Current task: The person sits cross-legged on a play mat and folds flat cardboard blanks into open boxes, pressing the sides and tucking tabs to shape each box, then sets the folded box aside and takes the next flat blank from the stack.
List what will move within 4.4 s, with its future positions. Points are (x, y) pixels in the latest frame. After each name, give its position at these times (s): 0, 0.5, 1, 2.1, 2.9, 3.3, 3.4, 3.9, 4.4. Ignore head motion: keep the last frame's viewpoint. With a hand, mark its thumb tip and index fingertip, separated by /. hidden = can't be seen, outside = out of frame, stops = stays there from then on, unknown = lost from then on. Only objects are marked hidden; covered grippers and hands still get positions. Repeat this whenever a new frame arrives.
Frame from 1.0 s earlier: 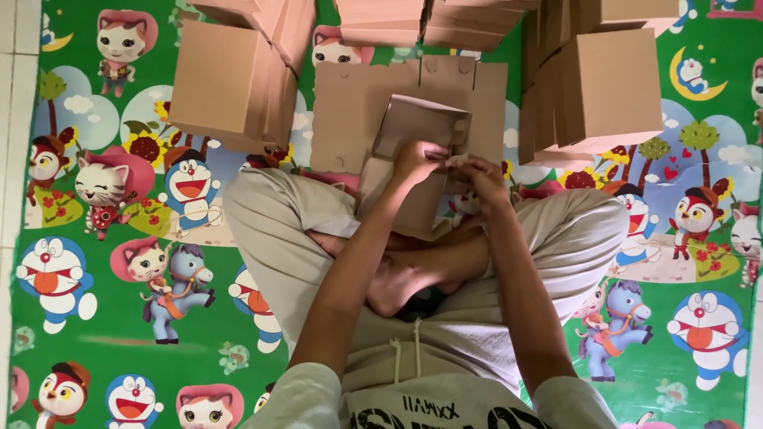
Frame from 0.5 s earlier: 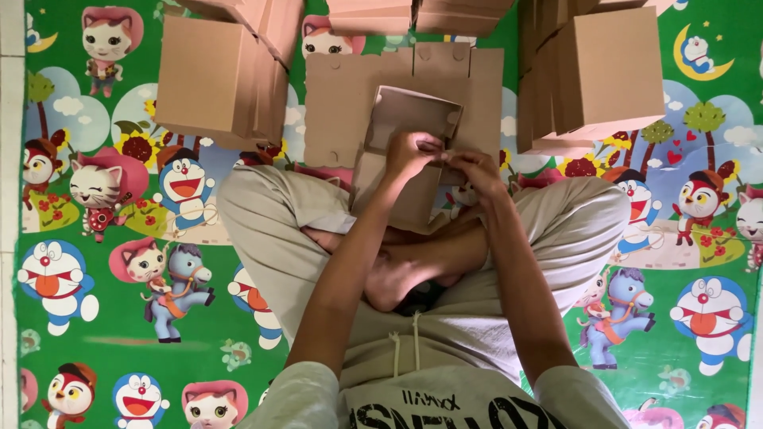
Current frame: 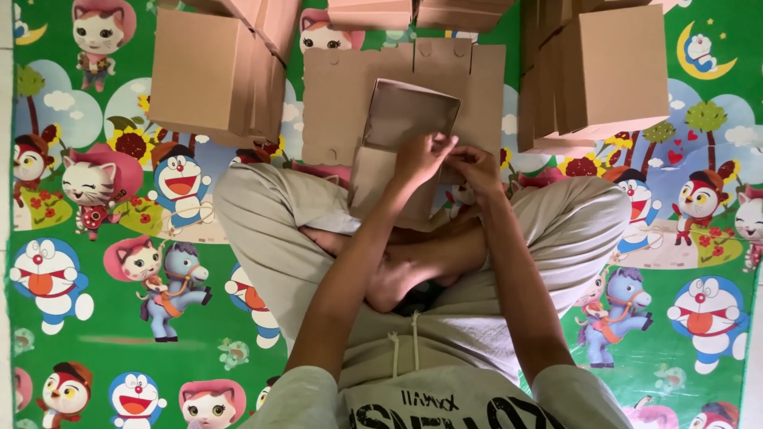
partly folded brown cardboard box: (403, 149) (404, 115) (409, 134) (396, 111) (394, 121) (394, 123) (397, 114) (396, 103) (418, 101)
left hand: (455, 142)/(445, 143) (414, 152)/(410, 155) (375, 146)/(351, 121) (442, 92)/(443, 84) (442, 114)/(439, 101) (444, 117)/(444, 104) (450, 116)/(447, 101) (449, 110)/(447, 119) (403, 95)/(372, 63)
right hand: (448, 158)/(450, 154) (497, 160)/(504, 147) (455, 106)/(458, 105) (468, 89)/(464, 90) (448, 108)/(452, 105) (446, 121)/(451, 112) (445, 118)/(451, 109) (437, 126)/(445, 121) (460, 117)/(471, 115)

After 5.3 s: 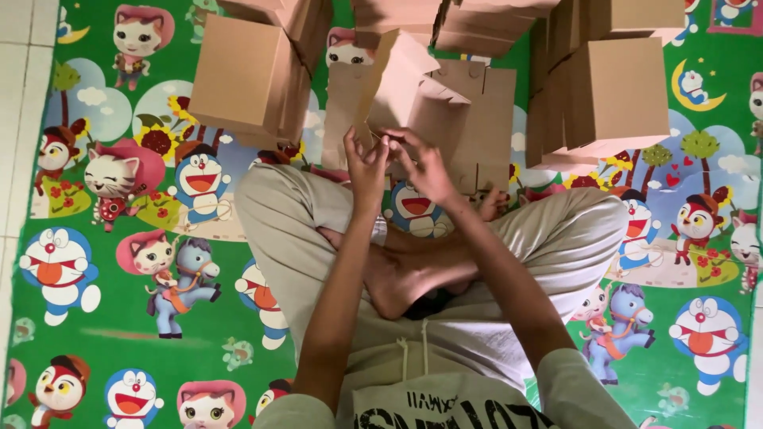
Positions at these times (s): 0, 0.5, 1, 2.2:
partly folded brown cardboard box: (409, 95) (405, 123) (393, 129) (416, 134)
left hand: (385, 138)/(353, 122) (369, 178)/(364, 136) (376, 172)/(381, 156) (382, 178)/(392, 166)
right hand: (406, 141)/(393, 124) (375, 164)/(375, 164) (378, 183)/(382, 177) (403, 176)/(403, 181)

